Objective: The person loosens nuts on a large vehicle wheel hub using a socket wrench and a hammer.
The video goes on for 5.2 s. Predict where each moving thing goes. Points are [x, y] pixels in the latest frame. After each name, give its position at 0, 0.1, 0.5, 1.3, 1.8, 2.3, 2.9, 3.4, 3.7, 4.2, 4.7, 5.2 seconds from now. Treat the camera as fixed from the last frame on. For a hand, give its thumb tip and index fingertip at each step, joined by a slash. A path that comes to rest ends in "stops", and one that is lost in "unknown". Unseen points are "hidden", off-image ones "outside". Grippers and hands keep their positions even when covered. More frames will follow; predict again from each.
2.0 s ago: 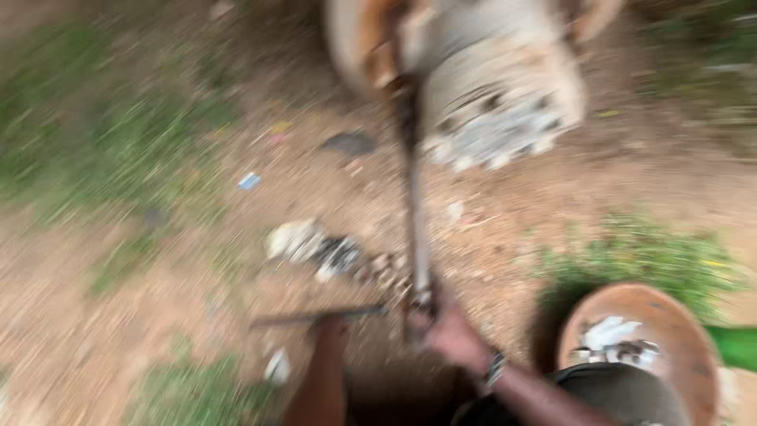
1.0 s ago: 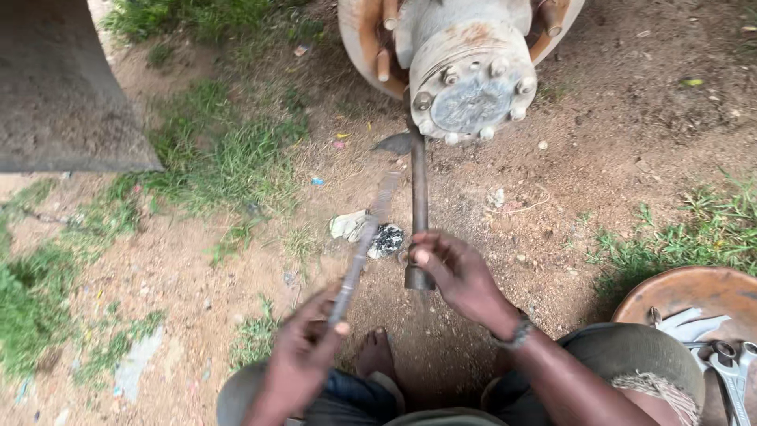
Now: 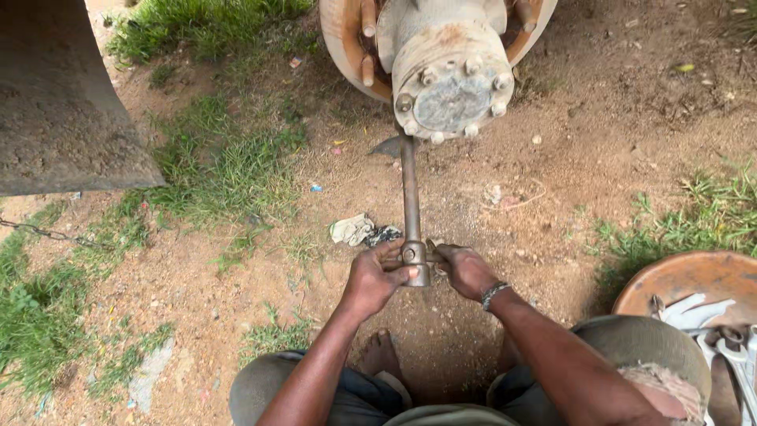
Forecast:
long steel socket wrench: [410, 201] [413, 200] [402, 203] [387, 206] [416, 196] [415, 190] [404, 189] [405, 192] [407, 184] [388, 186] [406, 186] [389, 187]
steel cross bar with hex head: [410, 253] [409, 254] [401, 253] [316, 255] [321, 268] [356, 271] [424, 256] [451, 256] [431, 247] [369, 253] [413, 255] [369, 259]
left hand: [415, 270]/[407, 239] [417, 268]/[408, 240] [389, 259]/[391, 246] [288, 249]/[275, 258] [305, 285]/[282, 279] [327, 278]/[313, 281] [358, 261]/[364, 266] [409, 277]/[415, 276] [461, 282]/[458, 271] [413, 252]/[429, 258] [387, 237]/[422, 247] [416, 261]/[432, 269]
right hand: [437, 258]/[433, 254] [430, 255]/[425, 247] [425, 257]/[440, 241] [402, 243]/[393, 253] [407, 249]/[410, 254] [430, 239]/[412, 248] [450, 234]/[424, 234] [439, 232]/[439, 247] [390, 233]/[397, 240] [344, 261]/[357, 245] [509, 229]/[494, 241] [345, 242]/[348, 241]

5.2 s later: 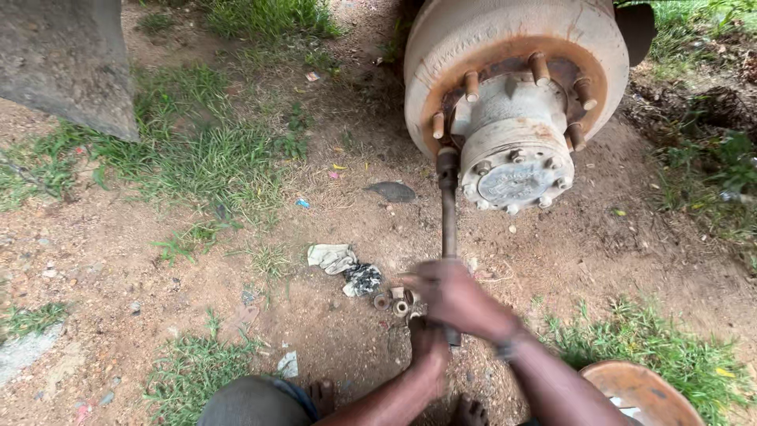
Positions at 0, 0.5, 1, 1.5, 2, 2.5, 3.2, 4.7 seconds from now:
steel cross bar with hex head: [435, 305] [409, 299] [427, 308] [450, 317] [465, 296] [462, 295] [464, 296] [418, 294]
left hand: [443, 315]/[454, 326] [417, 304]/[430, 322] [431, 299]/[439, 313] [415, 301]/[464, 315] [413, 299]/[421, 298] [406, 265]/[413, 267] [430, 268]/[435, 273] [445, 298]/[447, 309]
right hand: [413, 283]/[412, 282] [369, 269]/[381, 283] [481, 296]/[492, 298] [546, 271]/[535, 296] [453, 255]/[462, 279] [451, 256]/[455, 271] [445, 274]/[443, 267] [391, 306]/[401, 266]

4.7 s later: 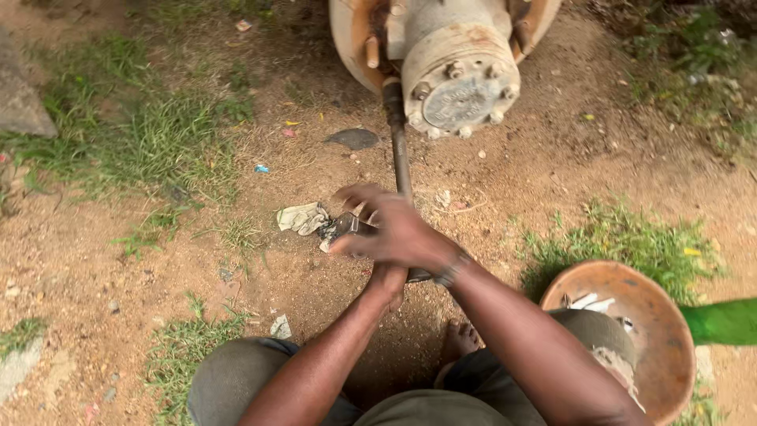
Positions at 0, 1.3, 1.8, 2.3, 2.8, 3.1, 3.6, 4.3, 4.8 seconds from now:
steel cross bar with hex head: [376, 234] [417, 247] [415, 245] [392, 246] [398, 252] [409, 255] [426, 249] stops
left hand: [409, 234]/[414, 245] [383, 232]/[423, 247] [396, 240]/[376, 264] [413, 242]/[411, 237] [416, 238]/[419, 255] [398, 235]/[423, 242] [392, 238]/[425, 246] [468, 234]/[455, 222] [471, 245]/[458, 237]
right hand: [350, 251]/[355, 209] [444, 241]/[443, 231] [440, 241]/[441, 231] [381, 247]/[384, 222] [412, 241]/[394, 250] [436, 242]/[427, 242] [429, 232]/[430, 228] [419, 252]/[420, 237] [394, 272]/[395, 274]

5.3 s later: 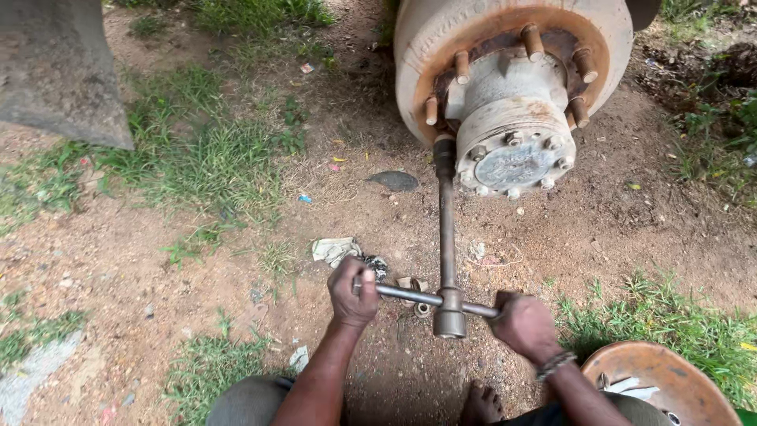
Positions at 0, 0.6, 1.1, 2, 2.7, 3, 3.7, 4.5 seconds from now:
steel cross bar with hex head: [433, 299] [457, 303] [455, 309] [441, 302] [474, 304] [470, 303] [462, 308] [454, 303]
left hand: [370, 268]/[372, 272] [393, 277]/[373, 255] [485, 318]/[474, 314] [411, 281]/[424, 292] [392, 281]/[402, 297] [410, 264]/[411, 273] [502, 301]/[484, 308] [415, 278]/[428, 279]
right hand: [495, 313]/[503, 318] [486, 284]/[512, 286] [460, 301]/[464, 306] [495, 319]/[515, 313] [524, 259]/[539, 276] [476, 255]/[497, 262] [494, 280]/[491, 300] [504, 319]/[522, 318]

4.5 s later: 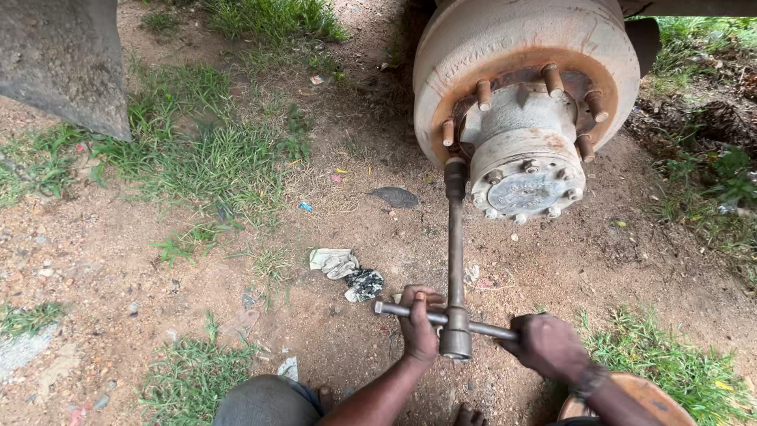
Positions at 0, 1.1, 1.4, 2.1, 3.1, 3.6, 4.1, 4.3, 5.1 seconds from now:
steel cross bar with hex head: [455, 322] [472, 320] [471, 320] [471, 326] [459, 321] [462, 324] [465, 324] [456, 315] [473, 322]
left hand: [421, 293]/[433, 296] [407, 310]/[411, 323] [474, 309]/[476, 297] [501, 332]/[480, 337] [455, 319]/[435, 314] [497, 324]/[485, 331] [503, 326]/[485, 329] [469, 298]/[471, 300] [503, 355]/[465, 320]
right hand: [502, 340]/[519, 341] [484, 285]/[506, 310] [480, 289]/[496, 295] [409, 327]/[412, 333] [506, 329]/[529, 320] [502, 289]/[503, 297] [445, 330]/[447, 320] [482, 336]/[490, 323] [522, 323]/[539, 320]

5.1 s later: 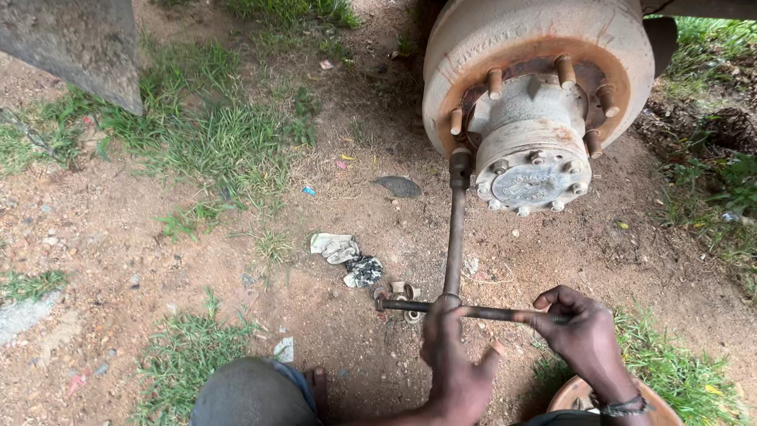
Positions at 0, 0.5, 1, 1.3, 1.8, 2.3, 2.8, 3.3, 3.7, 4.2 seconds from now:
steel cross bar with hex head: [473, 312] [479, 308] [461, 312] [456, 310] [450, 314] [452, 316] [458, 299] [464, 308] [447, 312] [471, 319]
left hand: [502, 344]/[466, 309] [489, 327]/[476, 306] [485, 311]/[477, 313] [469, 301]/[466, 309] [409, 293]/[429, 305] [486, 333]/[473, 300] [475, 314]/[467, 294] [490, 305]/[490, 298] [439, 285]/[450, 272] [418, 288]/[446, 297]
right hand: [522, 315]/[540, 313] [495, 270]/[498, 277] [500, 304]/[492, 296] [473, 326]/[479, 316] [503, 327]/[517, 321] [528, 294]/[530, 317] [434, 284]/[460, 274] [440, 320]/[441, 323] [487, 338]/[506, 343] [584, 298]/[568, 310]

